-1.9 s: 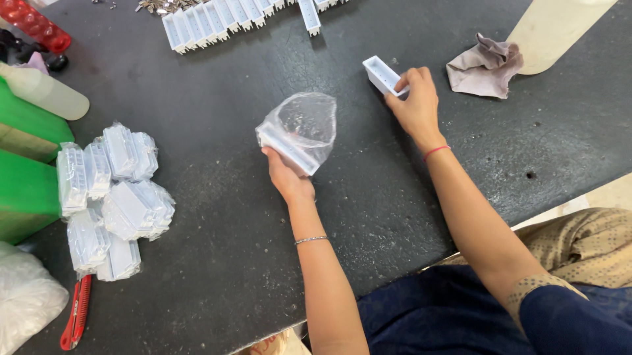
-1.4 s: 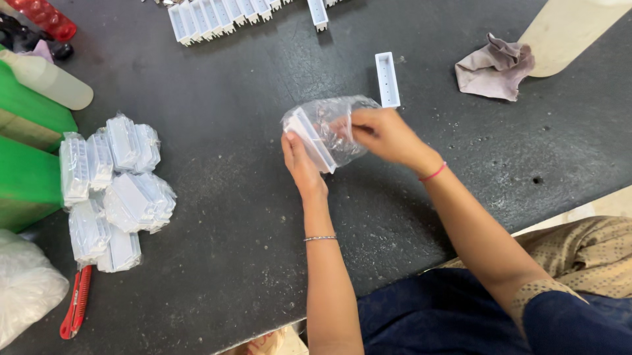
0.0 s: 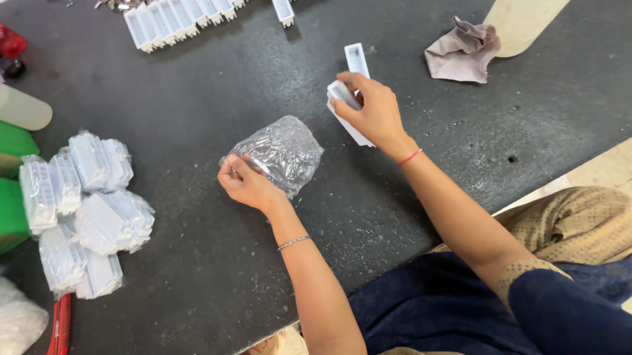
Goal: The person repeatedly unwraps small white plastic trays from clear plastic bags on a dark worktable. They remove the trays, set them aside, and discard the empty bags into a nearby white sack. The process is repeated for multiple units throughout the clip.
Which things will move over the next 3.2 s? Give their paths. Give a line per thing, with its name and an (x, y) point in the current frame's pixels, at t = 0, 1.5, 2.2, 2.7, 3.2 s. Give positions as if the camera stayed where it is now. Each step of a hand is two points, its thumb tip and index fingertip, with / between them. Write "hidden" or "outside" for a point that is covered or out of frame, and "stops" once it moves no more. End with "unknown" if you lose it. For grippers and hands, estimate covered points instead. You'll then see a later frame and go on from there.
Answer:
clear plastic bag: (278, 158) (314, 126) (307, 166) (405, 214) hidden
clear plastic bag: (107, 223) (107, 223) (182, 174) (244, 134) (254, 124)
white plastic tray: hidden hidden (191, 170) (246, 135) hidden
white plastic tray: hidden hidden (174, 177) (235, 132) hidden
left hand: (231, 156)/(236, 158) (149, 178)/(105, 218) (211, 171)/(151, 189) (260, 152)/(212, 145) (292, 145)/(249, 121)
right hand: (336, 103)/(342, 79) (320, 126)/(315, 115) (314, 159)/(299, 160) (426, 225)/(408, 216) (628, 175)/(618, 166)

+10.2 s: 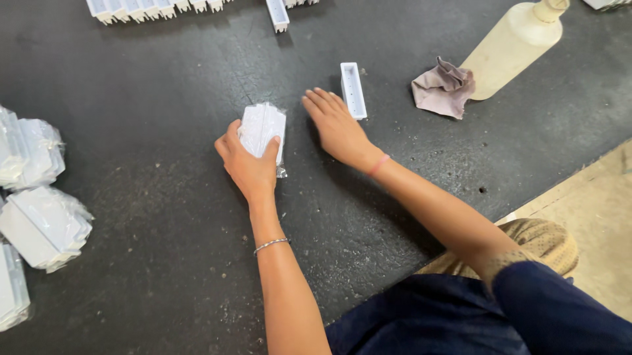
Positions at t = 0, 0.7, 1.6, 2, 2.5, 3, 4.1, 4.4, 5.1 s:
white plastic tray: (353, 91) (393, 91) stops
clear plastic bag: (263, 133) (270, 133) (303, 137) (306, 138) (307, 133) (310, 129) (306, 129) (307, 125) (301, 137)
white plastic tray: (273, 131) (279, 132) (308, 138) (310, 141) (309, 137) (312, 123) (310, 123) (309, 119) (303, 142)
white plastic tray: (253, 129) (260, 127) (296, 135) (297, 135) hidden hidden hidden hidden (296, 131)
left hand: (276, 141)/(237, 122) (277, 139)/(248, 121) (313, 145)/(300, 117) (301, 134)/(300, 128) (298, 132)/(300, 128) (303, 129)/(305, 130) (300, 128)/(300, 128) (304, 129)/(305, 130) (293, 140)/(297, 132)
right hand: (324, 122)/(305, 96) (354, 82)/(342, 49) (313, 139)/(306, 123) (312, 135)/(310, 121) (310, 136)/(310, 128) (310, 139)/(316, 134) (308, 140)/(311, 132) (308, 135)/(314, 128) (311, 138)/(306, 128)

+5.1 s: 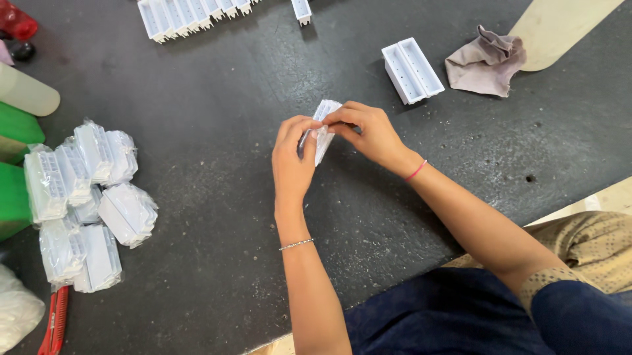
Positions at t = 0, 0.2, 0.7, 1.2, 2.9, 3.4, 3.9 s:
clear plastic bag: (321, 130) (320, 131) (320, 131) (325, 128) hidden hidden (311, 140)

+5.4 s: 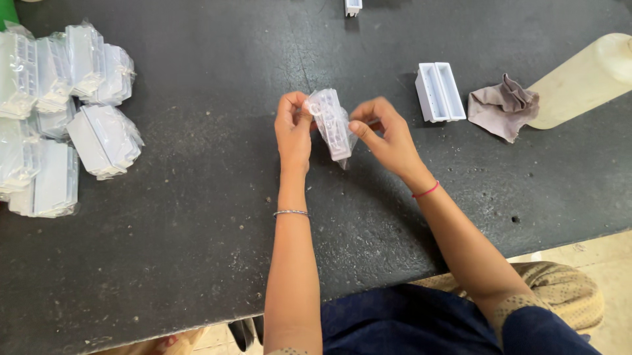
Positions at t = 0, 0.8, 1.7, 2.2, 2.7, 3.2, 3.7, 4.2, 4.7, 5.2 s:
clear plastic bag: (330, 125) (347, 134) (342, 140) (348, 137) (349, 131) (345, 122) (352, 120) (346, 132) (359, 123) (345, 125)
white plastic tray: (334, 125) (355, 136) (344, 140) (355, 142) (357, 132) (355, 130) (364, 126) (352, 140) (367, 129) (341, 127)
white plastic tray: (324, 126) (339, 137) (329, 143) (340, 134) (342, 128) (343, 119) (350, 118) (338, 131) (339, 139) (315, 133)
left hand: (310, 102)/(309, 101) (336, 108)/(332, 108) (345, 119)/(336, 100) (361, 139)/(343, 127) (356, 132)/(342, 125) (319, 121)/(309, 119) (333, 116)/(319, 113) (344, 165)/(326, 114) (327, 116)/(327, 109) (302, 103)/(310, 108)
right hand: (349, 127)/(355, 116) (370, 114)/(366, 107) (357, 129)/(358, 126) (373, 110)/(367, 115) (372, 111)/(367, 108) (382, 105)/(383, 102) (383, 114)/(386, 102) (358, 126)/(361, 121) (395, 97)/(393, 100) (377, 126)/(380, 83)

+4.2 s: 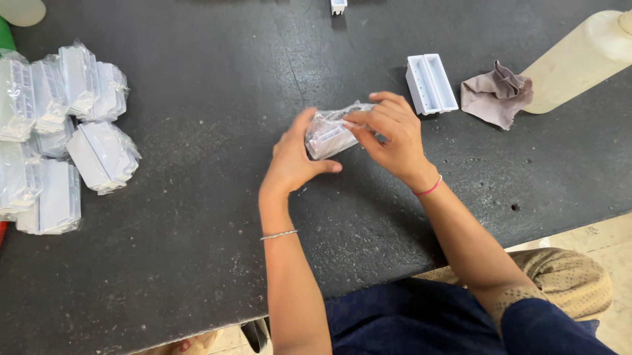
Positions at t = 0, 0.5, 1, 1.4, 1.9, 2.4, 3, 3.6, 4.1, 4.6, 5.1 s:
clear plastic bag: (337, 130) (350, 120) (336, 124) (338, 130) (300, 119) (290, 113) (320, 119) (339, 134) (346, 138) (346, 142) (328, 143)
white plastic tray: (336, 139) (351, 127) (329, 126) (342, 130) (367, 107) (404, 85) (412, 82) stops
white plastic tray: (329, 130) (331, 138) (308, 134) (317, 135) (280, 133) (273, 133) (299, 132) (321, 141) (336, 143) (339, 150) (329, 147)
left hand: (338, 164)/(317, 113) (317, 116)/(318, 109) (292, 105)/(301, 109) (306, 105)/(313, 106) (257, 106)/(266, 105) (243, 110)/(255, 109) (277, 104)/(285, 107) (302, 110)/(308, 108) (315, 109)/(318, 113) (324, 115)/(325, 117) (293, 110)/(291, 118)
right hand: (347, 124)/(349, 119) (383, 93)/(381, 95) (367, 122)/(367, 79) (358, 122)/(354, 109) (364, 111)/(372, 80) (393, 105)/(407, 106) (380, 98)/(379, 91) (339, 133)/(337, 105) (337, 140)/(336, 119) (335, 152)/(335, 127) (330, 158)/(331, 130)

